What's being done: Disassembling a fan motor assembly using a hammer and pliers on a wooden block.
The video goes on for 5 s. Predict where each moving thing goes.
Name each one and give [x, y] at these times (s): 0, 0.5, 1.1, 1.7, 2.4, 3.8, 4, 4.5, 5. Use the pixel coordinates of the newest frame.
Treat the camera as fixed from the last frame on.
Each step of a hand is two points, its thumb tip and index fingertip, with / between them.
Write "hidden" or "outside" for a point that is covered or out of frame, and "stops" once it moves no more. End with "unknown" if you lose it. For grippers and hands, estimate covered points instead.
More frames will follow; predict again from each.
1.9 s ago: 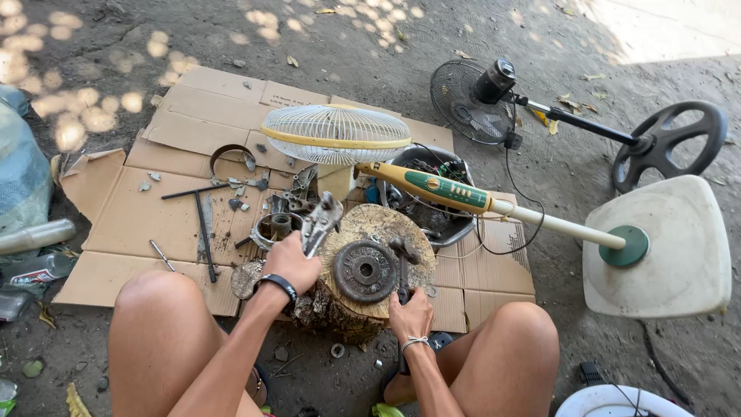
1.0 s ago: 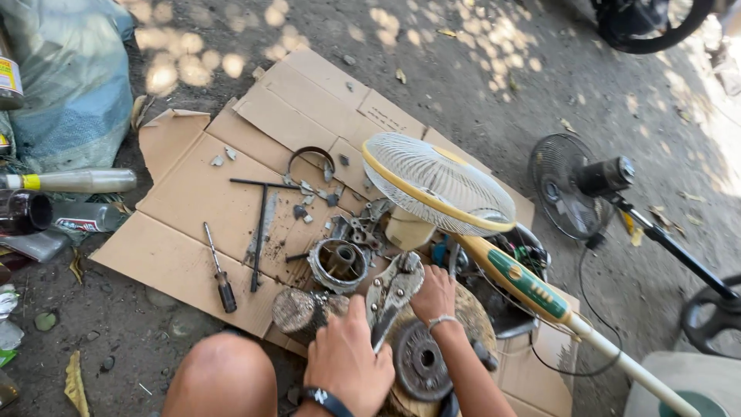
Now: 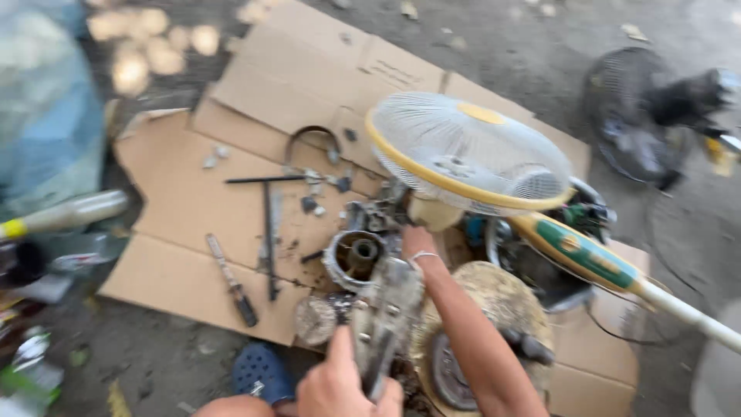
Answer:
metal locking pliers: [383, 324] [398, 311] [462, 350] [461, 360] [490, 338] [487, 377] [483, 381] [472, 376] [475, 379]
ball-peen hammer with black grip: [515, 376] [515, 376] [508, 386] [500, 378] [504, 373] outside outside outside outside
small silver metal motor part: hidden [487, 352] [477, 331] [477, 331] [485, 325] [496, 342] [493, 344] [485, 337] [491, 344]
left hand: [383, 388]/[358, 329] [397, 378]/[381, 348] [441, 395]/[430, 370] [433, 402]/[428, 376] [456, 363]/[460, 339] [454, 405]/[447, 384] [444, 410]/[443, 387] [439, 405]/[441, 388] [442, 402]/[440, 384]
right hand: [405, 241]/[409, 240] [506, 371]/[505, 377] [500, 408]/[522, 400] [480, 401]/[511, 380] [485, 415]/[514, 386] outside outside outside outside

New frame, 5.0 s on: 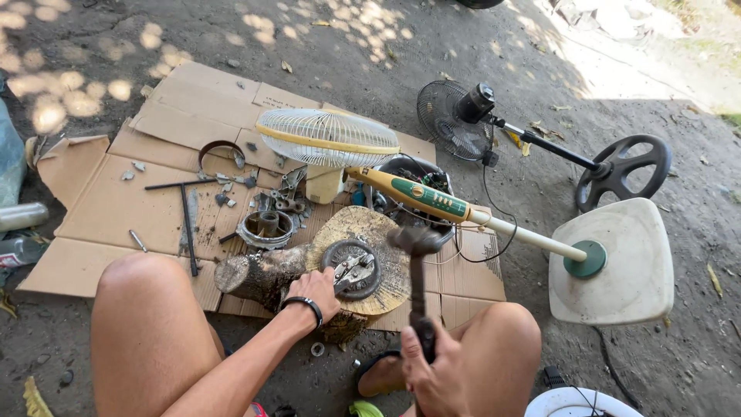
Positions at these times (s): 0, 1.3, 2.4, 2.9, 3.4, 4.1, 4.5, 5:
metal locking pliers: [346, 272] [340, 257] [342, 257] [339, 260] [338, 262] [338, 262] [335, 266] [332, 258]
ball-peen hammer with black grip: [419, 313] [393, 336] [390, 315] [392, 311] [393, 310] [405, 292] [385, 313] [393, 314]
small silver metal motor part: [365, 262] [357, 246] [360, 247] [358, 248] [357, 251] [357, 250] [354, 259] [357, 249]
left hand: [324, 293]/[323, 284] [316, 279]/[316, 273] [318, 286]/[313, 273] [313, 283]/[313, 279] [312, 285]/[310, 284] [319, 286]/[308, 285] [316, 289]/[304, 283] [311, 283]/[303, 282]
right hand: [405, 335]/[402, 340] [377, 356]/[383, 363] [380, 335]/[391, 342] [380, 329]/[384, 333] [379, 330]/[385, 333] [385, 311]/[393, 315] [379, 334]/[382, 334] [382, 335]/[386, 335]

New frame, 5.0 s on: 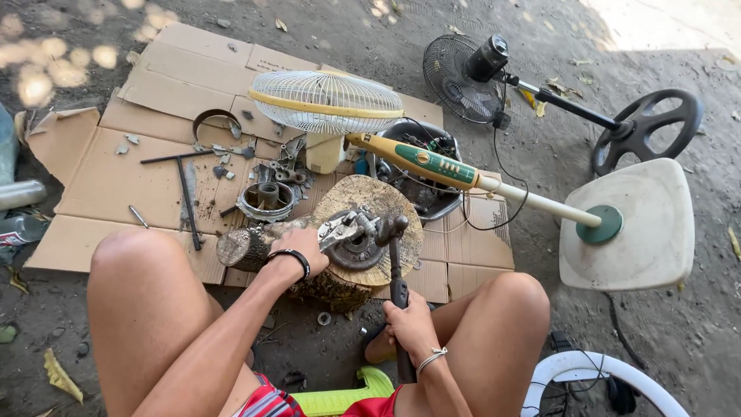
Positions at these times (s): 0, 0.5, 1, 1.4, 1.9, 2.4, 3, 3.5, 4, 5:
ball-peen hammer with black grip: [398, 287] [395, 293] [406, 245] [402, 283] [401, 277] [419, 255] [411, 268] [414, 261] [415, 260] [407, 268]
left hand: [315, 258]/[307, 256] [316, 254]/[314, 249] [324, 254]/[318, 244] [323, 255]/[311, 241] [319, 247]/[317, 239] [323, 246]/[317, 241] [323, 247]/[313, 239] [324, 247]/[320, 240] [324, 250]/[318, 243] [326, 259]/[314, 249]
right hand: [387, 308]/[392, 308] [384, 310]/[389, 311] [393, 263]/[394, 262] [394, 302]/[395, 305] [389, 294]/[391, 297] [408, 277]/[409, 275] [400, 282]/[403, 285] [398, 275]/[408, 278] [396, 273]/[408, 279] [395, 285]/[396, 287]

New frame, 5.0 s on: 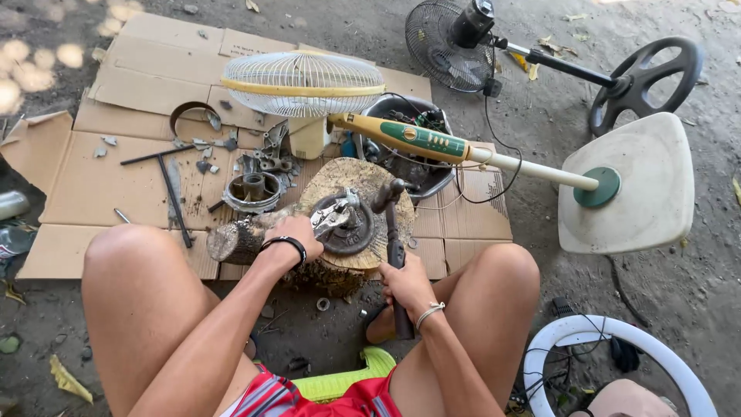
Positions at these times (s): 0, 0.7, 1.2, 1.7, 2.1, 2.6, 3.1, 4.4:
metal locking pliers: [330, 217] [343, 196] [338, 206] [333, 209] [342, 196] [332, 198] [341, 197] [341, 206]
ball-peen hammer with black grip: [395, 250] [379, 265] [377, 267] [380, 283] [403, 253] [376, 295] [368, 301] [369, 300]
small silver metal motor part: [350, 203] [357, 212] [356, 216] [350, 223] [350, 218] [346, 221] hidden [359, 226]
left hand: [313, 247]/[301, 238] [326, 223]/[322, 213] [321, 234]/[317, 225] [318, 235]/[316, 229] [329, 225]/[328, 219] [319, 227]/[315, 223] [325, 225]/[316, 220] [317, 234]/[317, 226]
right hand: [383, 268]/[385, 270] [369, 282]/[371, 287] [369, 283]/[372, 288] [371, 303]/[373, 306] [390, 268]/[393, 269] [366, 309]/[369, 309] [363, 319]/[363, 319] [358, 318]/[360, 321]

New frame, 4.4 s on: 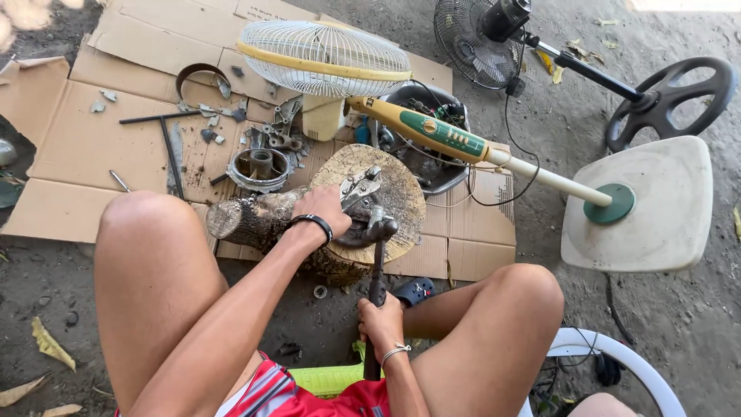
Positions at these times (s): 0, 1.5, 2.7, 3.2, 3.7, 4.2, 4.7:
metal locking pliers: [358, 190] [353, 197] [347, 191] [346, 192] [339, 187] [336, 180] [333, 179]
ball-peen hammer with black grip: [377, 288] [371, 284] [402, 272] [400, 257] [386, 250] [394, 250] [394, 250]
small silver metal motor part: [374, 212] [374, 206] [391, 188] [391, 188] [391, 188] [390, 190] [359, 222]
left hand: [332, 216]/[331, 208] [331, 222]/[324, 212] [326, 219]/[319, 203] [325, 223]/[317, 207] [323, 220]/[315, 206] [324, 215]/[315, 203] [321, 212]/[311, 201]
right hand: [364, 306]/[366, 309] [355, 297]/[359, 301] [383, 281]/[383, 282] [385, 265]/[390, 270] [374, 255]/[389, 258] [384, 197]/[401, 193] [348, 229]/[366, 226]

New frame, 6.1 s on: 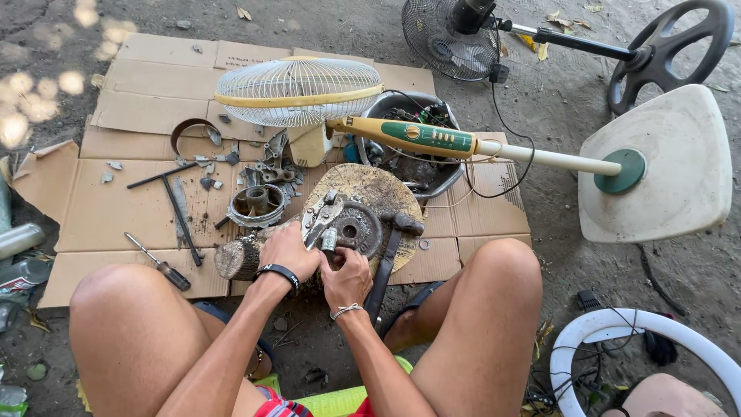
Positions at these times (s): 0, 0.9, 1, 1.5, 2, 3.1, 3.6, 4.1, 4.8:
metal locking pliers: [321, 220] [324, 227] [324, 228] [320, 233] [323, 234] [331, 241] [323, 223] [329, 214] [327, 229]
ball-peen hammer with black grip: [384, 266] [384, 266] [384, 266] [383, 264] [385, 263] [376, 299] [386, 303] [373, 304] [376, 301]
small silver metal motor part: [330, 241] [335, 237] [334, 238] [341, 223] [343, 231] [347, 235] [357, 219] stops
left hand: [312, 252]/[301, 240] [313, 257]/[309, 247] [309, 258]/[306, 248] [287, 255]/[300, 243] [290, 256]/[304, 238] [303, 244]/[305, 247] [292, 246]/[292, 242] [304, 243]/[307, 220] [299, 257]/[301, 247]
right hand: [320, 253]/[335, 253] [331, 250]/[351, 251] [329, 255]/[349, 249] [361, 267]/[391, 258] [372, 273]/[392, 268] [370, 304]/[373, 308] [380, 303]/[379, 311] [367, 303]/[367, 311] [370, 299]/[370, 308]

